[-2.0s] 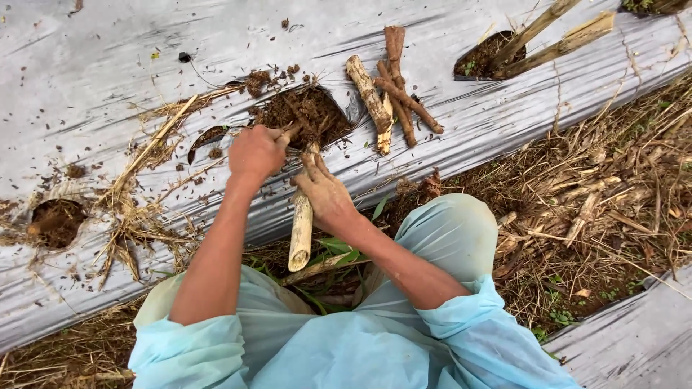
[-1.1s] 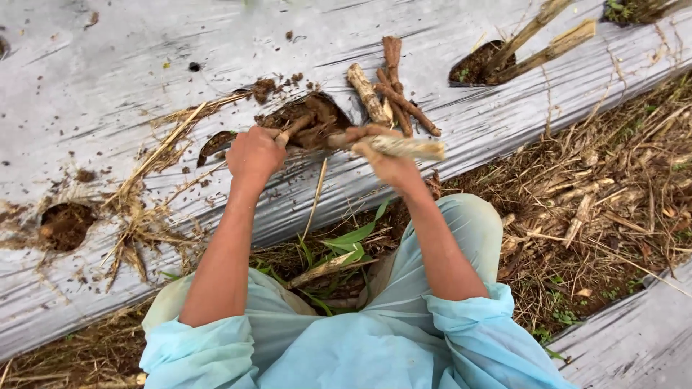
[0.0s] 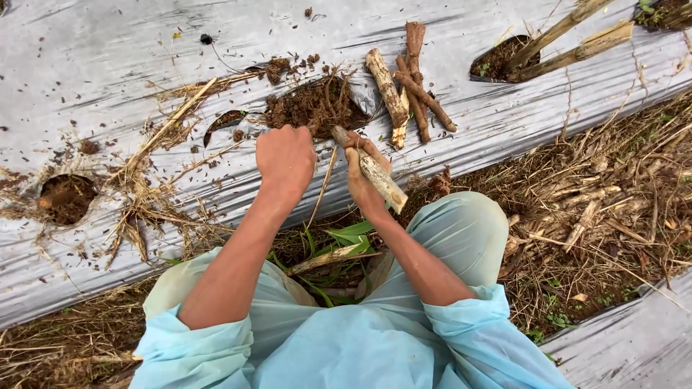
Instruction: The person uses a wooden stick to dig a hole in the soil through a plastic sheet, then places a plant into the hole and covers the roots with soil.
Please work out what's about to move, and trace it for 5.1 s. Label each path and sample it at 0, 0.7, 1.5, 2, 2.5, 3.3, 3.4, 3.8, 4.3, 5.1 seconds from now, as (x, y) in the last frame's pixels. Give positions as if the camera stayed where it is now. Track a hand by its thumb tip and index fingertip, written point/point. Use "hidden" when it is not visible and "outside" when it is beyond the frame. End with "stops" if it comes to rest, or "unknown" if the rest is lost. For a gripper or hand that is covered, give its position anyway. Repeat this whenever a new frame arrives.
brown wooden digging stick: (306, 132) (299, 123) (286, 128) (279, 119) (300, 124) (286, 118) (282, 114) (291, 123) (312, 122) (315, 119)
pale dry stalk with roots: (368, 168) (358, 178) (400, 143) (412, 131) (396, 142) (430, 132) (433, 132) (417, 135) (403, 144) (399, 148)
left hand: (299, 150)/(297, 160) (296, 131)/(283, 144) (281, 141)/(274, 146) (271, 134)/(269, 129) (290, 140)/(285, 154) (282, 132)/(278, 129) (278, 125)/(276, 120) (285, 134)/(286, 135) (301, 134)/(299, 146) (310, 130)/(309, 138)
right hand: (348, 152)/(343, 149) (344, 159)/(337, 156) (395, 127)/(383, 126) (391, 110)/(408, 114) (371, 132)/(387, 143) (410, 112)/(414, 123) (424, 113)/(423, 128) (426, 123)/(413, 143) (405, 130)/(407, 155) (388, 129)/(397, 150)

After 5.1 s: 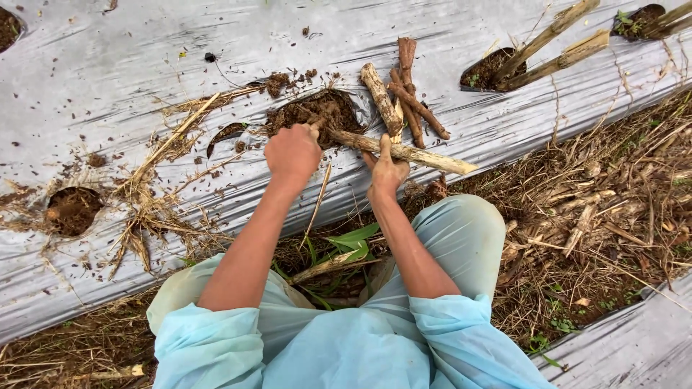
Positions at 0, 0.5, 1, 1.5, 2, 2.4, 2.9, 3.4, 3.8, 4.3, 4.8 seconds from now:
brown wooden digging stick: (314, 128) (306, 139) (311, 147) (287, 129) (278, 111) (307, 100) (306, 107) (299, 113) (308, 129) (271, 138) (246, 75)
pale dry stalk with roots: (395, 150) (406, 152) (408, 152) (420, 134) (442, 107) (539, 163) (525, 201) (524, 203) (593, 181) hidden hidden
left hand: (309, 138)/(308, 147) (300, 148)/(297, 162) (307, 159)/(301, 167) (283, 144)/(274, 157) (267, 128)/(268, 139) (294, 121)/(297, 127) (300, 122)/(296, 121) (292, 122)/(286, 142) (305, 136)/(295, 148) (258, 152)/(252, 159) (252, 92)/(236, 96)
right hand: (384, 135)/(393, 156) (410, 138)/(406, 163) (407, 141)/(400, 161) (439, 123)/(421, 141) (466, 93)/(454, 98) (578, 153)/(556, 153) (553, 209)/(522, 205) (536, 207)/(518, 210) (485, 101)/(479, 100) (338, 124)/(316, 115) (321, 136)/(321, 138)

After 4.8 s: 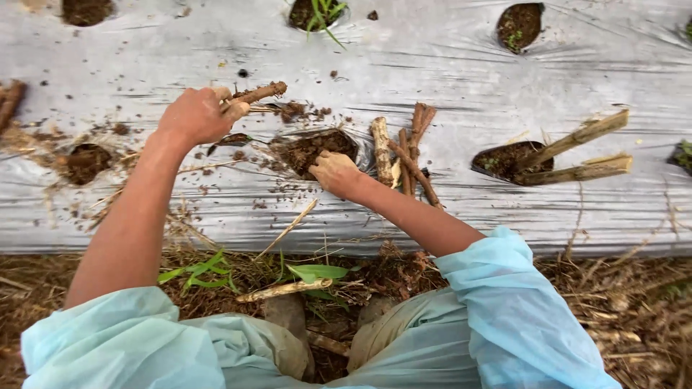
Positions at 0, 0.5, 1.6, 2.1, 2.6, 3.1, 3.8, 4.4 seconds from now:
brown wooden digging stick: (243, 99) (287, 87) (268, 102) (297, 143) (283, 154) (282, 143) (310, 146) (275, 149)
brown stem cutting: (415, 173) (415, 173) (415, 173) (415, 173) (415, 173) (415, 173) (415, 173) (422, 142)
left hand: (242, 115)/(232, 114) (286, 95)/(272, 96) (274, 109)/(249, 110) (283, 149)/(271, 157) (308, 159)/(301, 161) (310, 161)/(299, 166) (295, 150)/(294, 152) (270, 156)/(257, 152)
right hand: (316, 171)/(316, 173) (300, 166)/(326, 141) (300, 175)/(304, 147) (309, 191)/(317, 177) (325, 166)/(322, 152) (323, 176)/(333, 174) (391, 120)/(386, 116) (409, 147)/(416, 138)

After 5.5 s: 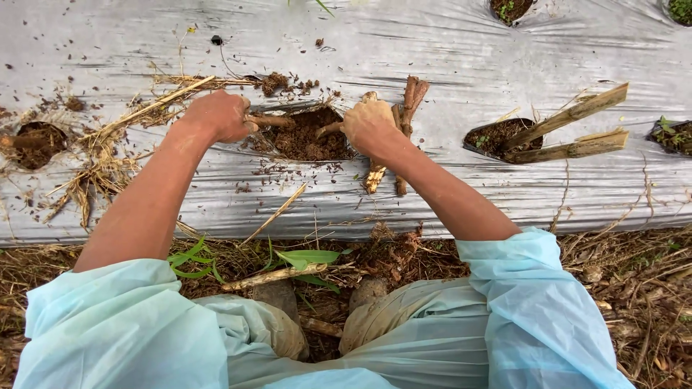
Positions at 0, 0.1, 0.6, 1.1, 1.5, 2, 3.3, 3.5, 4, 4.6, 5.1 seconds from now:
brown wooden digging stick: (255, 119) (255, 118) (265, 117) (268, 145) (280, 159) (292, 171) (289, 132) (287, 126) (281, 142) (288, 118) (267, 127)
left hand: (251, 126)/(241, 124) (252, 127)/(243, 125) (263, 119)/(246, 123) (257, 151)/(248, 149) (268, 156)/(259, 158) (284, 182)/(274, 192) (291, 143)/(277, 159) (290, 137)/(274, 149) (280, 157)/(263, 158) (285, 128)/(272, 123) (276, 135)/(264, 157)
right hand: (346, 130)/(362, 136) (341, 127)/(359, 133) (324, 138)/(330, 145) (310, 113)/(314, 106) (331, 187)/(329, 167) (327, 189)/(331, 173) (324, 156)/(324, 142) (318, 160)/(323, 145) (331, 142)/(334, 145) (356, 136)/(348, 120) (347, 137)/(337, 107)

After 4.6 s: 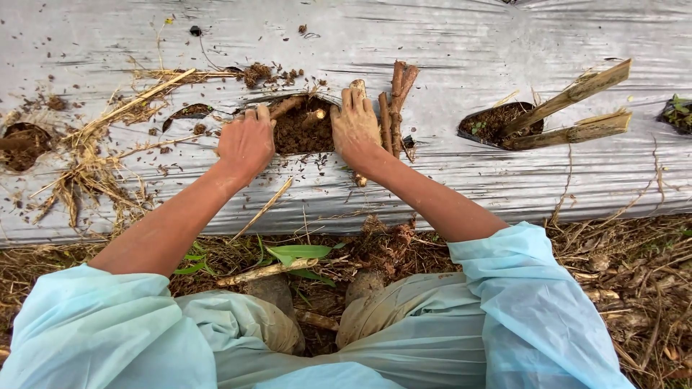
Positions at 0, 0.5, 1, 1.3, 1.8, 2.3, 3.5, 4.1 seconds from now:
brown wooden digging stick: (275, 112) (251, 123) (246, 119) (248, 114) (253, 102) (241, 95) (254, 130) (261, 116)
left hand: (271, 123)/(258, 118) (260, 131)/(250, 154) (240, 138)/(250, 106) (247, 116)/(246, 119) (251, 119)/(234, 114) (229, 100)/(225, 97) (256, 144)/(245, 163) (261, 127)/(250, 138)
right hand: (345, 129)/(336, 112) (335, 130)/(324, 99) (326, 116)/(317, 93) (334, 114)/(317, 102) (331, 101)/(320, 99) (334, 103)/(316, 97) (315, 145)/(332, 134) (326, 122)/(305, 104)

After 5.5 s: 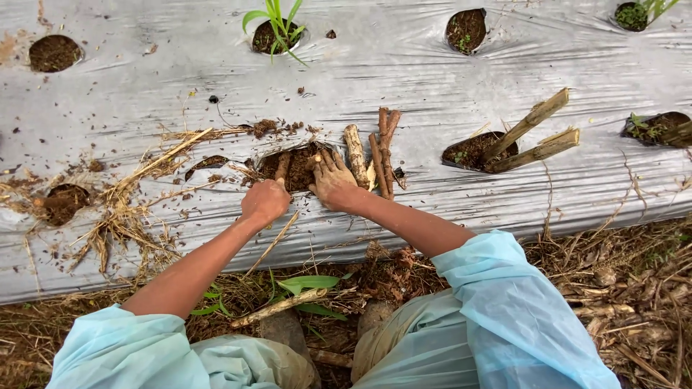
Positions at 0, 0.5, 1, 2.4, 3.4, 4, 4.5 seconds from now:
brown wooden digging stick: (281, 173) (285, 175) (276, 169) (279, 164) (285, 166) (283, 158) (292, 160)
left hand: (283, 188)/(278, 205) (290, 191)/(284, 209) (276, 184)/(265, 192) (276, 182)/(276, 198) (288, 193)/(279, 199) (286, 177)/(279, 171) (289, 184)/(285, 165)
right hand: (307, 190)/(316, 166) (301, 194)/(311, 165) (304, 192)/(311, 172) (299, 202)/(314, 174) (358, 146)/(367, 145) (355, 156)/(368, 154) (353, 149)/(365, 151)

